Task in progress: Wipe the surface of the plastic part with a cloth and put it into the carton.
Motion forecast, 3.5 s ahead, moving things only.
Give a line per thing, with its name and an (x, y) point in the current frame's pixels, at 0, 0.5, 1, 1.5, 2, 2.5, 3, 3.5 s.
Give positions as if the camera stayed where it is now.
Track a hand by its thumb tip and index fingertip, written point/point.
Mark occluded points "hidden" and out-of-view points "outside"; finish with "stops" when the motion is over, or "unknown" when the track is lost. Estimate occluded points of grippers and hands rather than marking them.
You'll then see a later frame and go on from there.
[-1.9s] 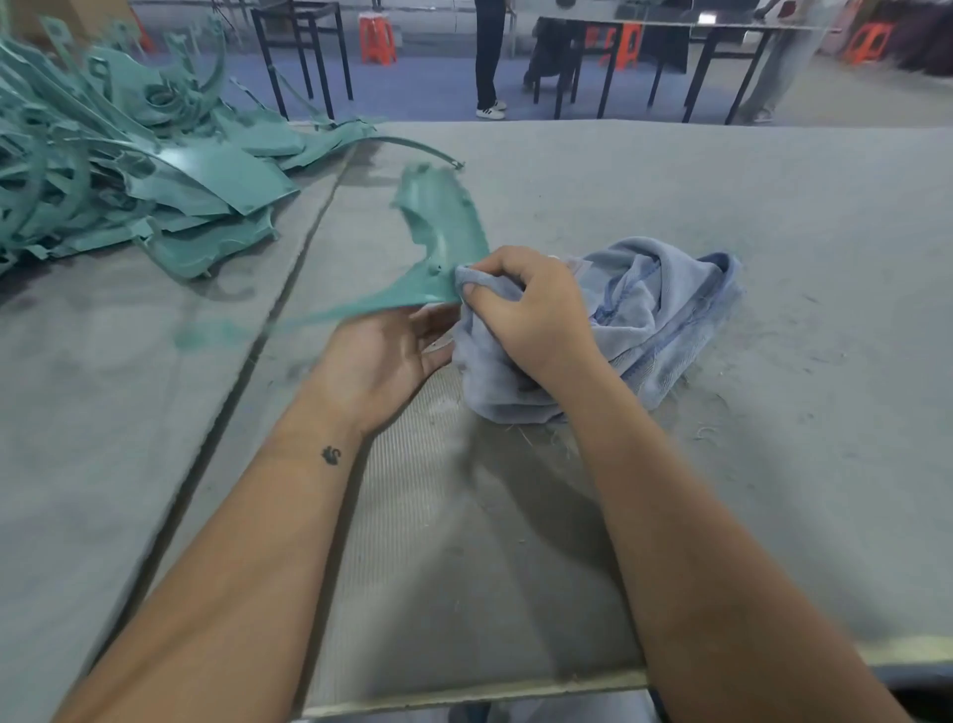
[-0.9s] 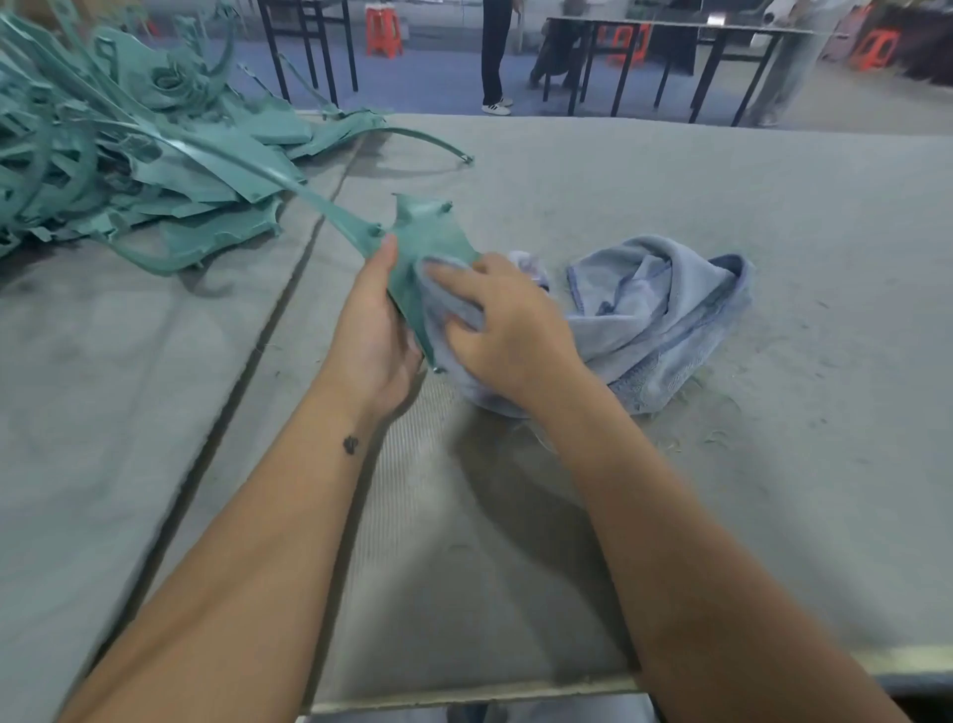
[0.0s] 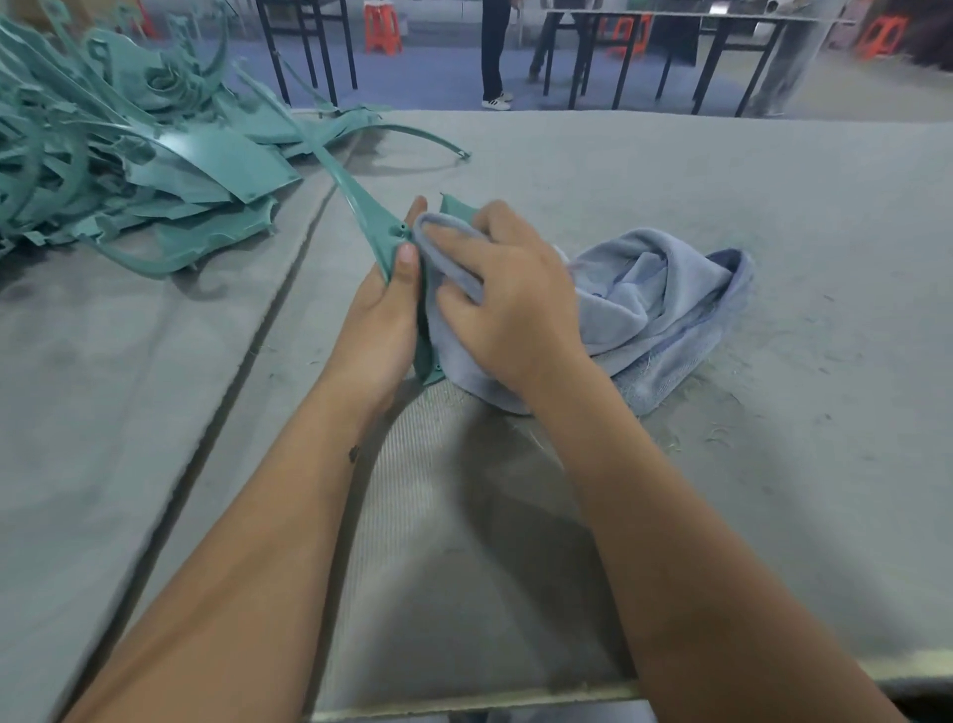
teal plastic part with long arm: (423, 283) (412, 252) (418, 283) (422, 288) (411, 278) (387, 240) (383, 250) (402, 259)
blue-grey cloth: (610, 313) (610, 317) (614, 319) (626, 313) (641, 306) (605, 322) (617, 322) (654, 305)
left hand: (415, 241)/(434, 213) (426, 236)/(434, 194) (392, 235)/(429, 214) (348, 225)/(398, 220) (322, 237)/(362, 215) (298, 245)/(337, 209) (295, 248)/(340, 220) (307, 236)/(352, 222)
right hand: (449, 270)/(421, 217) (449, 248)/(428, 234) (448, 290)/(420, 239) (495, 272)/(484, 234) (543, 248)/(528, 240) (440, 309)/(403, 288) (444, 304)/(423, 302) (559, 231)/(556, 230)

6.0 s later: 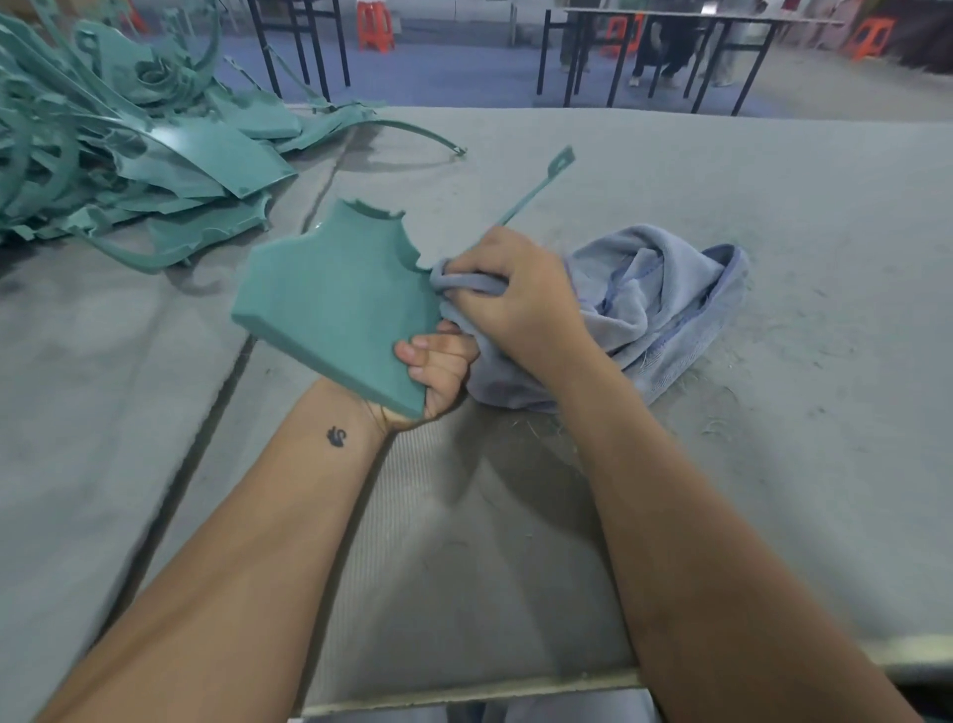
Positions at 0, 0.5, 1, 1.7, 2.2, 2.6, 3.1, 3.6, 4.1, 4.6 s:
teal plastic part with long arm: hidden hidden (424, 302) (445, 176) (528, 186) (579, 203) hidden outside outside hidden
right hand: (459, 282)/(438, 272) (472, 267)/(462, 259) (493, 266)/(488, 259) (492, 241)/(517, 218) (528, 233)/(515, 237) (579, 237)/(575, 229) outside outside outside outside

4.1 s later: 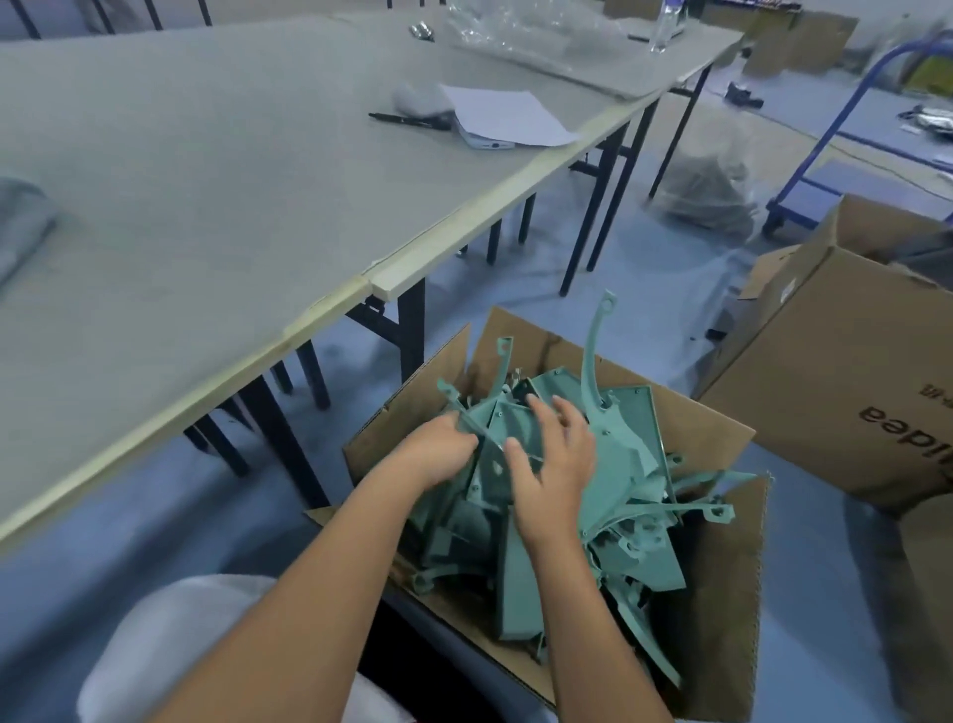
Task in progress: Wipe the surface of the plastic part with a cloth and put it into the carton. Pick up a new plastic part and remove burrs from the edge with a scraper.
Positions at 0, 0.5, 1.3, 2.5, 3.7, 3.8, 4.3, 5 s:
teal plastic part with long arm: (599, 455) (495, 470) hidden hidden hidden hidden hidden hidden
blue-grey cloth: (21, 224) (21, 224) outside (99, 249) stops
left hand: (472, 429)/(467, 409) (131, 239)/(183, 246) outside outside unknown
right hand: (510, 436)/(523, 399) (143, 240)/(139, 224) outside outside outside outside outside outside

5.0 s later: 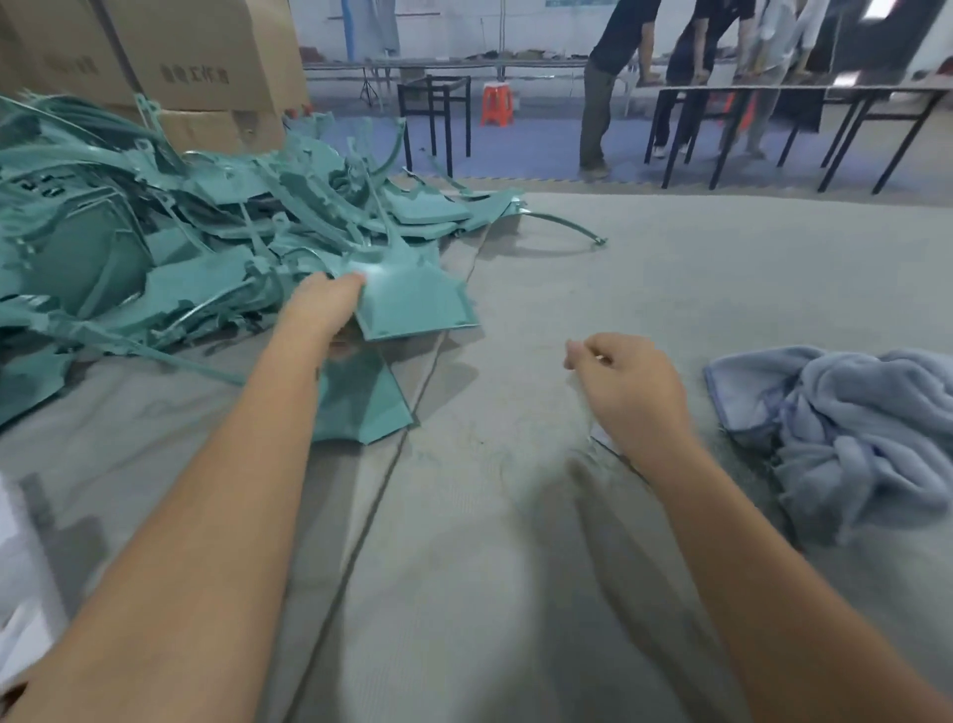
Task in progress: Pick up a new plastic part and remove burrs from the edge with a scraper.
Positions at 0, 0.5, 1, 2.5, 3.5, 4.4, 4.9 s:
teal plastic part with long arm: (411, 295) (509, 310) (578, 371) (583, 320) (585, 322) (575, 337) (568, 340)
yellow-handled scraper knife: (610, 446) (654, 477) (694, 467) (609, 432) (621, 440) (619, 439) (692, 408)
left hand: (359, 279)/(347, 298) (446, 281)/(453, 283) (555, 387)/(518, 337) (546, 355)/(569, 340) (551, 364)/(569, 350) (531, 371)/(553, 358) (533, 375)/(550, 361)
right hand: (572, 340)/(573, 369) (630, 443)/(663, 442) (679, 462)/(699, 464) (586, 419)/(586, 448) (600, 413)/(599, 441) (602, 415)/(603, 445) (667, 390)/(660, 412)

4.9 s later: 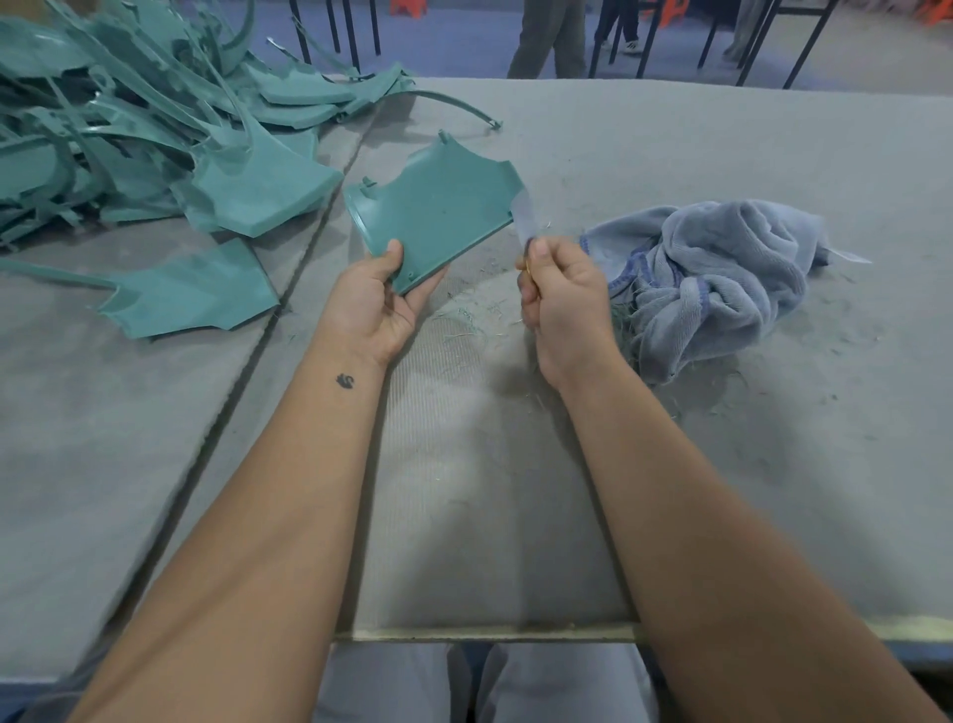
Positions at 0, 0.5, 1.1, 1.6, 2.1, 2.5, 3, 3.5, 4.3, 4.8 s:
yellow-handled scraper knife: (527, 239) (493, 251) (558, 230) (546, 228) (538, 233) (534, 240) (525, 246) (491, 268) (498, 258) (547, 225)
left hand: (405, 246)/(421, 229) (402, 243)/(418, 225) (399, 244)/(414, 229) (408, 241)/(427, 224) (407, 243)/(422, 227) (404, 245)/(418, 227) (406, 244)/(421, 229) (406, 244)/(424, 227) (403, 242)/(420, 225) (432, 244)/(430, 219)
right hand: (532, 247)/(522, 266) (499, 260)/(494, 284) (551, 240)/(538, 253) (555, 227)/(533, 249) (539, 246)/(523, 249) (535, 253)/(521, 261) (527, 257)/(515, 262) (495, 281)/(485, 292) (498, 271)/(487, 280) (549, 232)/(531, 248)

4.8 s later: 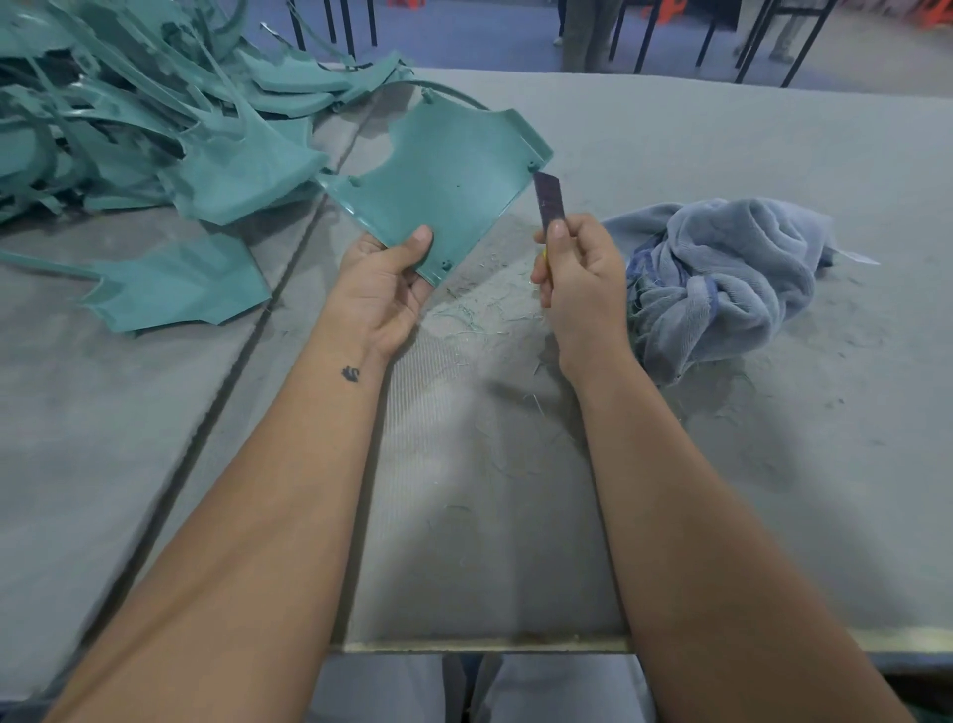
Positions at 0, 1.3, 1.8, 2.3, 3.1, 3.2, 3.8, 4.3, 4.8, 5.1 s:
teal plastic part with long arm: (444, 179) (449, 183) (446, 182) (452, 186) (447, 185) (450, 186) (454, 190) (472, 207) (418, 135) (451, 243)
yellow-handled scraper knife: (552, 219) (561, 223) (470, 266) (460, 265) (524, 218) (531, 211) (543, 205) (592, 214) (608, 208) (592, 211)
left hand: (433, 238)/(430, 211) (427, 237)/(429, 212) (414, 233)/(430, 215) (414, 237)/(429, 219) (413, 236)/(427, 223) (415, 235)/(428, 223) (419, 238)/(426, 228) (430, 248)/(438, 232) (388, 202)/(403, 146) (402, 273)/(437, 236)
right hand: (555, 227)/(536, 244) (565, 213)/(515, 214) (471, 281)/(475, 305) (473, 276)/(476, 294) (520, 242)/(507, 253) (535, 233)/(521, 248) (548, 231)/(535, 245) (579, 236)/(570, 251) (592, 224)/(578, 237) (577, 225)/(562, 241)

